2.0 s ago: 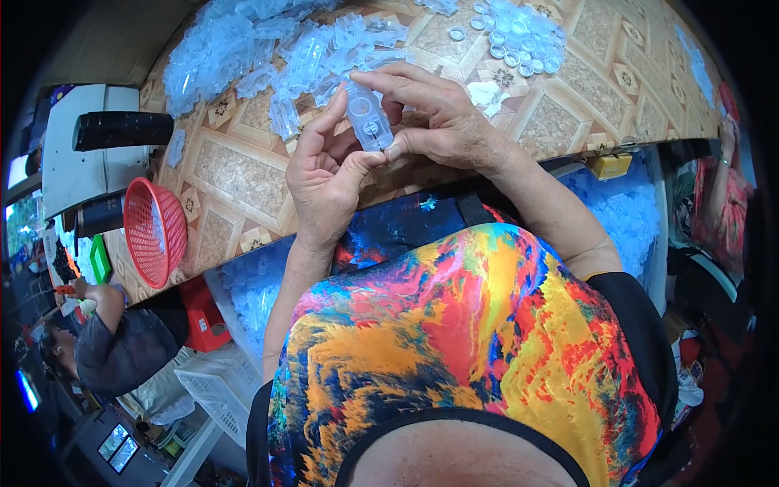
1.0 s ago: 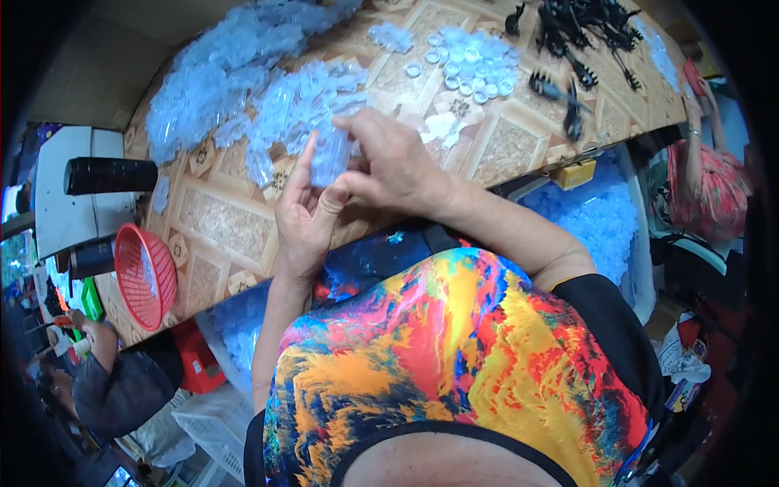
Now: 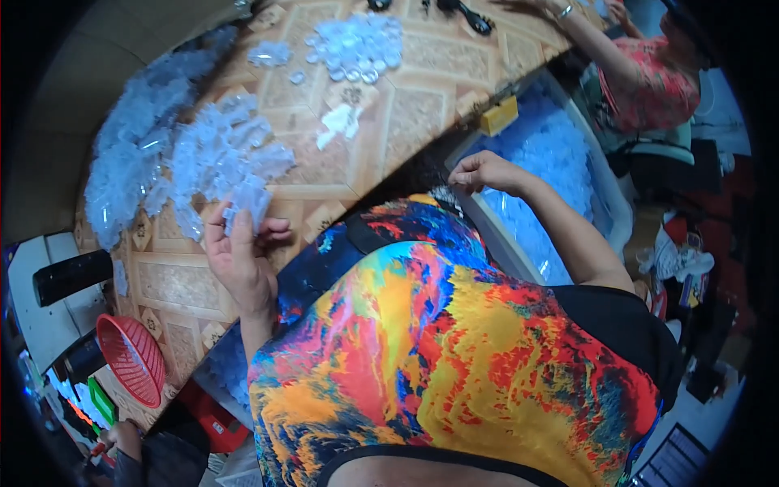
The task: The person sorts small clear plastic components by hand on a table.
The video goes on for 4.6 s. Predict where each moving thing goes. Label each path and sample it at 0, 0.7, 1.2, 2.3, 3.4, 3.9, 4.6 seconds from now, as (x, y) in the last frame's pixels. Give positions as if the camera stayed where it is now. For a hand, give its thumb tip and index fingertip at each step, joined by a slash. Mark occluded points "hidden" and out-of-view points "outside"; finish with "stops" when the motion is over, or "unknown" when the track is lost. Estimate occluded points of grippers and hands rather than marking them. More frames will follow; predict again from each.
clear plastic housing: (247, 205) (253, 196) (267, 185) (274, 207) (275, 231) (257, 233) (208, 309)
left hand: (238, 217)/(233, 198) (295, 177)/(287, 168) (317, 165)/(302, 153) (260, 246)/(244, 215) (258, 263)/(241, 249) (239, 260)/(221, 238) (189, 315)/(182, 302)
right hand: (458, 185)/(455, 189) (441, 220)/(446, 221) (447, 201)/(444, 204) (287, 152)/(272, 147) (276, 235)/(259, 226) (253, 239)/(248, 235) (250, 148)/(235, 129)

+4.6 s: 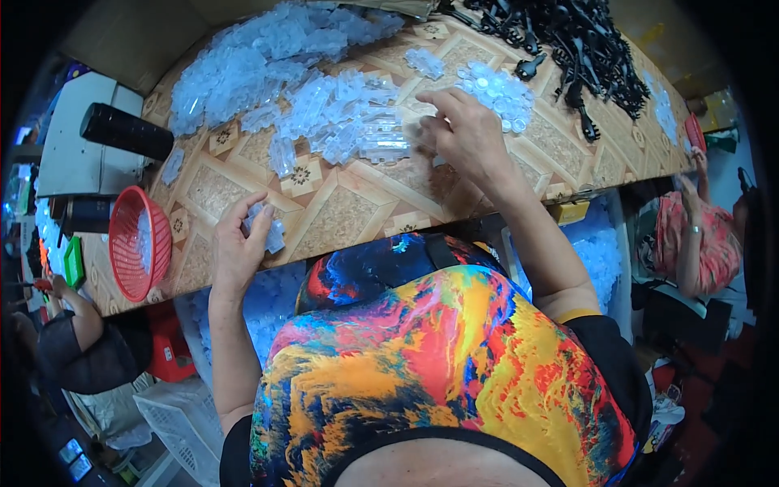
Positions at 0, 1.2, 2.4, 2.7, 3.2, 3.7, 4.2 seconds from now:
clear plastic housing: (264, 226) (212, 229) stops
clear plastic shell piece: hidden (274, 161) (363, 83) (364, 83) (367, 87) (357, 101) (346, 113)
clear plastic shell piece: hidden (373, 87) (387, 75) (386, 81) (379, 86) (365, 102) (353, 111)
left hand: (267, 211)/(263, 198) (279, 172)/(267, 144) (350, 69)/(351, 63) (356, 77)/(346, 64) (386, 109)/(343, 64) (368, 131)/(332, 67) (350, 139)/(324, 79)
right hand: (428, 119)/(424, 98) (381, 98)/(380, 74) (408, 71)/(382, 62) (403, 82)/(377, 68) (392, 104)/(371, 74) (379, 116)/(361, 84) (363, 132)/(344, 97)

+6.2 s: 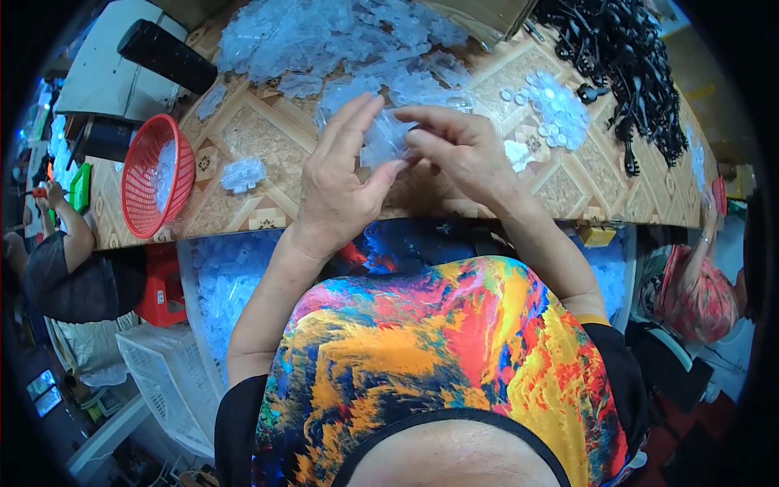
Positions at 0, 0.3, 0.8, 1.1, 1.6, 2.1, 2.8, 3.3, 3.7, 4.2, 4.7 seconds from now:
clear plastic shell piece: (385, 139) (376, 150) (357, 177) (350, 182) (351, 174) (371, 176) (395, 177) (405, 180) (405, 175) (413, 176) (404, 171)
clear plastic shell piece: (396, 134) (437, 136) hidden hidden hidden hidden hidden hidden hidden hidden hidden
clear plastic shell piece: hidden hidden (375, 140) (385, 131) (388, 146) (432, 180) (446, 182) (429, 183) (434, 187) (456, 144) (444, 152)
left hand: (394, 163)/(385, 101) (383, 178)/(369, 127) (364, 199)/(358, 159) (357, 204)/(350, 167) (358, 199)/(346, 156) (370, 201)/(373, 161) (392, 203)/(397, 162) (400, 202)/(412, 162) (401, 200)/(409, 161) (412, 202)/(414, 167) (402, 198)/(404, 162)
right hand: (406, 134)/(395, 113) (459, 156)/(445, 136) (401, 167)/(380, 140) (410, 171)/(391, 152) (409, 158)/(379, 128) (455, 185)/(442, 154) (457, 202)/(447, 160) (447, 196)/(432, 162) (451, 198)/(439, 159) (487, 149)/(477, 127) (463, 169)/(451, 136)

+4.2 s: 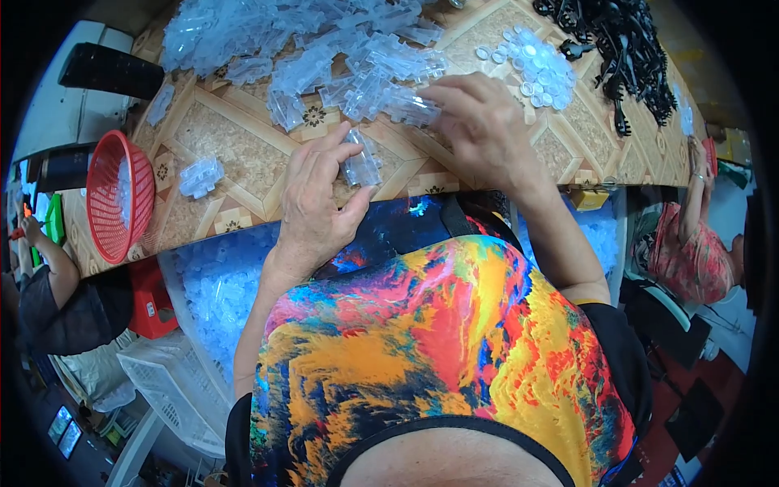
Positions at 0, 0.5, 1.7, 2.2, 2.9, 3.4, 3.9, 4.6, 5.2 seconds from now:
clear plastic shell piece: (360, 159) (350, 155) (194, 151) (157, 132) (216, 93) (278, 79) (309, 64) hidden hidden
clear plastic shell piece: (416, 108) (404, 120) (392, 127) (392, 127) (392, 127) (392, 127) hidden hidden hidden
clear plastic shell piece: hidden hidden (185, 97) (170, 92) (198, 80) (317, 60) (342, 54) hidden hidden
clear plastic shell piece: hidden hidden hidden hidden hidden hidden hidden (392, 70) (290, 108)
left hand: (364, 188)/(358, 149) (354, 185)/(346, 145) (213, 168)/(174, 144) (172, 142)/(145, 130) (226, 133)/(191, 87) (307, 128)/(254, 76) (329, 102)/(283, 58) (294, 154)/(260, 121) (304, 141)/(255, 90)
right hand: (446, 113)/(429, 89) (421, 141)/(397, 105) (275, 85)/(256, 71) (197, 79)/(192, 71) (237, 86)/(203, 44) (336, 105)/(314, 32) (352, 63)/outside (405, 48)/(401, 30) (323, 101)/(307, 55)

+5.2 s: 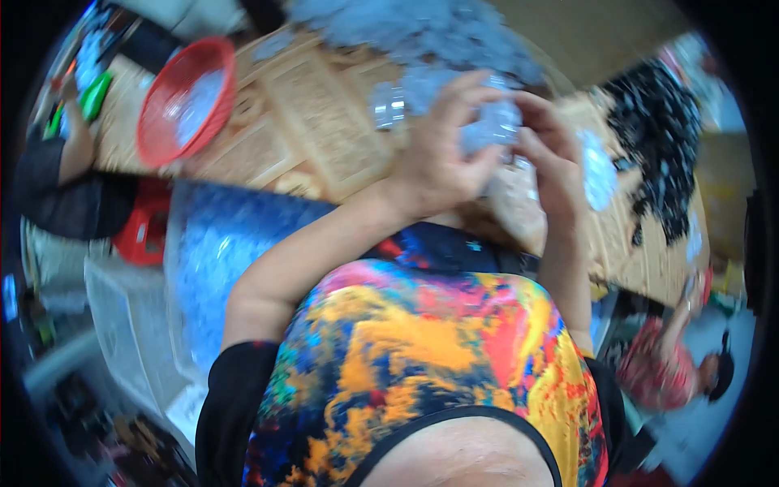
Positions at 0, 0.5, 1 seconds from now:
clear plastic shell piece: (497, 122) (556, 139) (557, 129)
left hand: (494, 148)/(499, 97) (543, 166)/(553, 110) (542, 154)/(549, 101)
right hand: (519, 133)/(516, 96) (556, 169)/(561, 105) (568, 161)/(558, 103)

